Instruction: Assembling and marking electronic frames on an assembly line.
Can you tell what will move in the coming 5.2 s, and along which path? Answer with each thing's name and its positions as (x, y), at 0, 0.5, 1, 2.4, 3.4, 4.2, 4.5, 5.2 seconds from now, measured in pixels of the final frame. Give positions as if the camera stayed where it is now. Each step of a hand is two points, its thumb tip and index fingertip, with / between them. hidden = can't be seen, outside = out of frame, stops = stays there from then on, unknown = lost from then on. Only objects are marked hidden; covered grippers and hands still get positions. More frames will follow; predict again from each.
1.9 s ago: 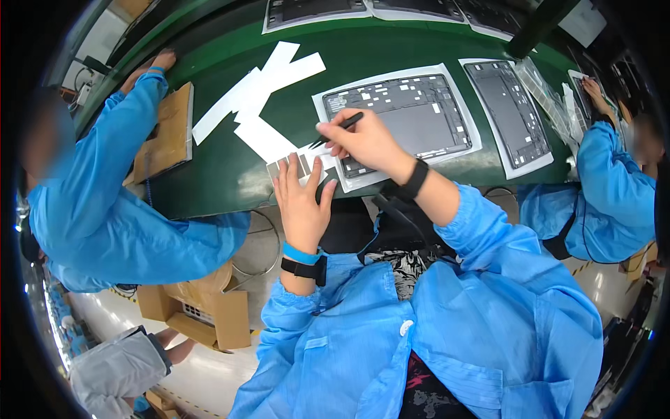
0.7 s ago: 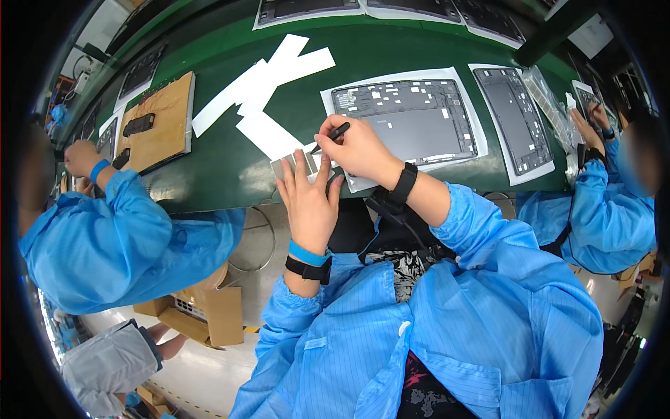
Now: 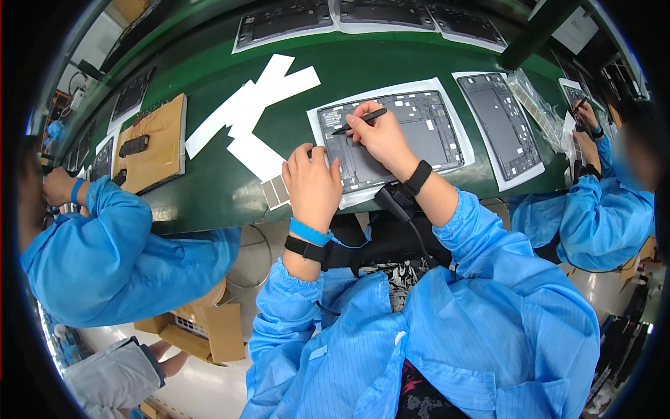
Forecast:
black tweezers: (360, 120) (358, 120) (359, 120) (323, 160) (372, 158) (370, 151) (323, 165) (324, 163)
left hand: (332, 161)/(320, 150) (333, 156)/(326, 133) (333, 154)/(326, 134) (330, 213)/(310, 189) (340, 196)/(327, 177) (349, 207)/(321, 175) (343, 213)/(315, 185) (337, 210)/(311, 186)
right hand: (347, 118)/(354, 119) (347, 116)/(353, 118) (347, 117)/(352, 120) (312, 162)/(316, 161) (360, 155)/(359, 156) (362, 144)/(361, 150) (313, 165)/(317, 167) (316, 164)/(319, 165)

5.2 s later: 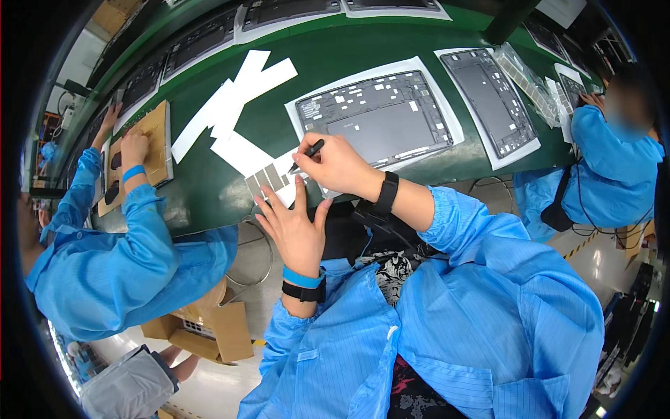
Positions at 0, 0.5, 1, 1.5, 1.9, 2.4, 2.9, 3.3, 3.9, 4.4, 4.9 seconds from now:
black tweezers: (307, 155) (350, 124) (462, 113) (457, 111) (482, 105) (435, 103) hidden hidden hidden hidden hidden
dark tablet frame on white sheet: (375, 123) (375, 123) (375, 123) (375, 123) (375, 123) (367, 118) outside (426, 6) (408, 2) stops
dark tablet frame on white sheet: (393, 3) (393, 3) (393, 3) (393, 3) (393, 3) (393, 3) (393, 3) (393, 3) outside outside (494, 84)
left hand: (325, 201)/(297, 179) (322, 199)/(296, 178) (432, 155)/(423, 126) (435, 153)/(426, 122) (425, 147)/(412, 114) (292, 122)/(290, 133) outside (408, 2)/(393, 6) (292, 22)/(283, 29) (289, 6)/(293, 6) (440, 43)/(439, 44)
right hand: (298, 157)/(302, 157) (338, 121)/(337, 108) (455, 110)/(454, 110) (449, 111)/(450, 111) (470, 91)/(466, 107) (431, 104)/(439, 109) (446, 9)/(452, 13) (468, 13)/(468, 12) (385, 6)/(392, 10) (414, 2)/(420, 8) (516, 137)/(521, 146)

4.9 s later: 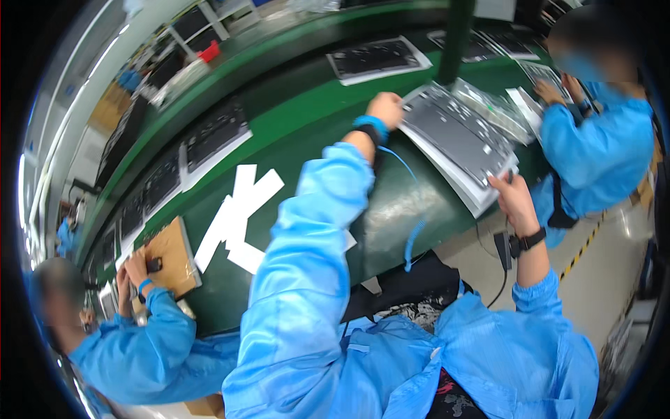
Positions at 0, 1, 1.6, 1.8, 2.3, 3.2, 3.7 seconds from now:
black tweezers: hidden (379, 144) hidden hidden hidden (358, 237) (318, 257)
dark tablet frame on white sheet: (215, 133) (205, 144) (214, 127) (225, 119) (313, 141) (366, 213) (366, 213)
left hand: (401, 104)/(401, 105) (237, 135)/(234, 136) (240, 126)/(235, 128) (254, 111)/(246, 117) (222, 198)/(246, 176) (330, 286)/(307, 268) (342, 290)/(311, 269)
right hand: (492, 175)/(500, 181) (377, 149)/(382, 156) (238, 104)/(243, 123) (238, 107)/(242, 112) (360, 109)/(359, 110) (338, 235)/(339, 244) (309, 258)/(319, 258)

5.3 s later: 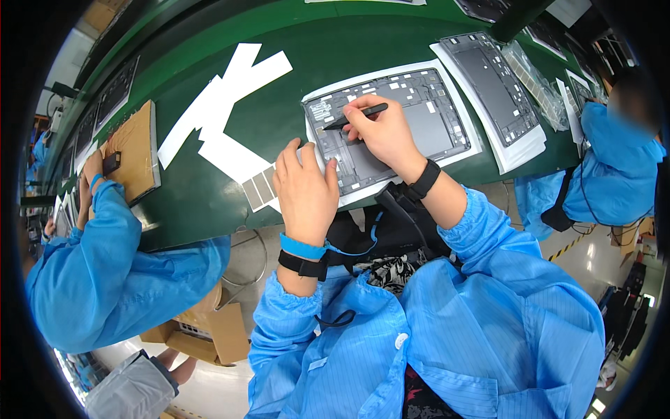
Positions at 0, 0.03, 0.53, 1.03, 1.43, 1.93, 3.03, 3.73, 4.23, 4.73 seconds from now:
black tweezers: (356, 116) (356, 117) (376, 108) (307, 171) (362, 148) (372, 156) (379, 137) (328, 146) (495, 121) (478, 118)
left hand: (330, 162)/(311, 145) (330, 162)/(311, 144) (344, 170)/(314, 138) (332, 209)/(297, 184) (331, 204)/(299, 178) (342, 198)/(323, 177) (364, 207)/(325, 176) (332, 208)/(299, 184) (456, 177)/(449, 146) (451, 166)/(445, 131)
right hand: (346, 109)/(345, 113) (346, 109)/(345, 114) (369, 96)/(366, 111) (297, 173)/(303, 174) (352, 141)/(345, 140) (364, 152)/(359, 151) (365, 134)/(361, 137) (325, 136)/(317, 137) (489, 113)/(482, 111) (473, 116)/(469, 115)

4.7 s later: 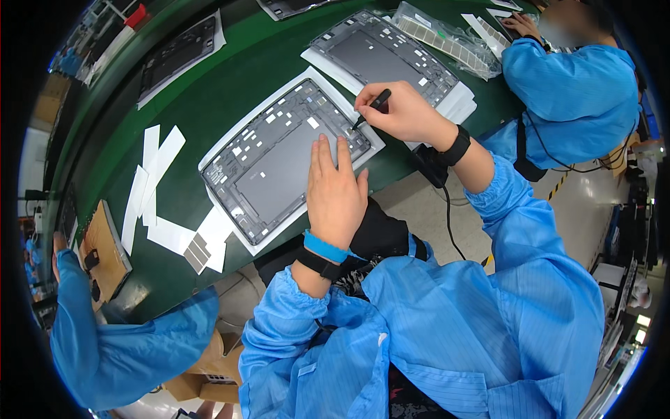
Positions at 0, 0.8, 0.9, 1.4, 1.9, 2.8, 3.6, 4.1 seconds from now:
black tweezers: (372, 108) (427, 107) (379, 123) (363, 129) hidden hidden hidden hidden
dark tablet frame on white sheet: (287, 159) (287, 159) (284, 154) (284, 154) (164, 104) (224, 22) (150, 61) (150, 61)
dark tablet frame on white sheet: (298, 4) (298, 4) (298, 4) (298, 4) (298, 4) (298, 4) outside outside
left hand: (362, 170)/(340, 138) (272, 188)/(246, 179) (242, 210)/(224, 213) (234, 206)/(228, 210) (111, 139)/(112, 149) (177, 62)/(175, 67) (227, 29)/(222, 32) (275, 13)/(270, 12)
right hand: (363, 109)/(362, 109) (401, 86)/(398, 105) (379, 112)/(388, 122) (368, 133)/(374, 130) (248, 78)/(251, 79) (288, 20)/(285, 10) (297, 6)/(285, 1) outside

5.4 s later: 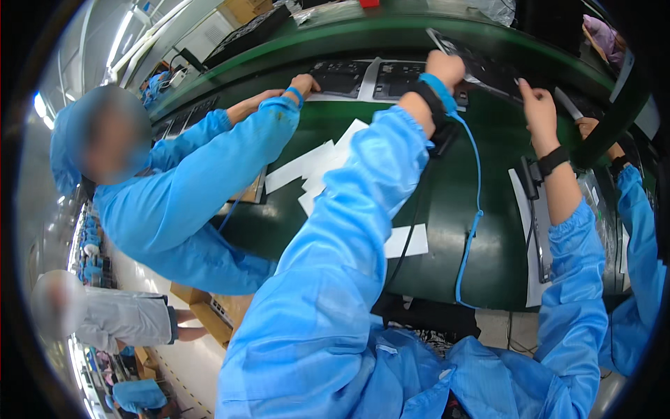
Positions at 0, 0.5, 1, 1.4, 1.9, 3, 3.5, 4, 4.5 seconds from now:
black tweezers: hidden (525, 219) (513, 240) (434, 250) (371, 235) (410, 214) (410, 212) (373, 235) (388, 235)
dark tablet frame on white sheet: (478, 68) (407, 200) (437, 232) stops
left hand: (454, 57)/(458, 58) (328, 194)/(334, 202) (383, 238)/(368, 243) (366, 269)/(356, 244) unknown
right hand: (514, 82)/(520, 92) (514, 182)/(512, 176) (505, 238)/(515, 230) (444, 224)/(428, 243) (362, 233)/(365, 233) (399, 209)/(400, 208) (399, 206)/(401, 209) (364, 231)/(370, 235) (379, 230)/(378, 227)

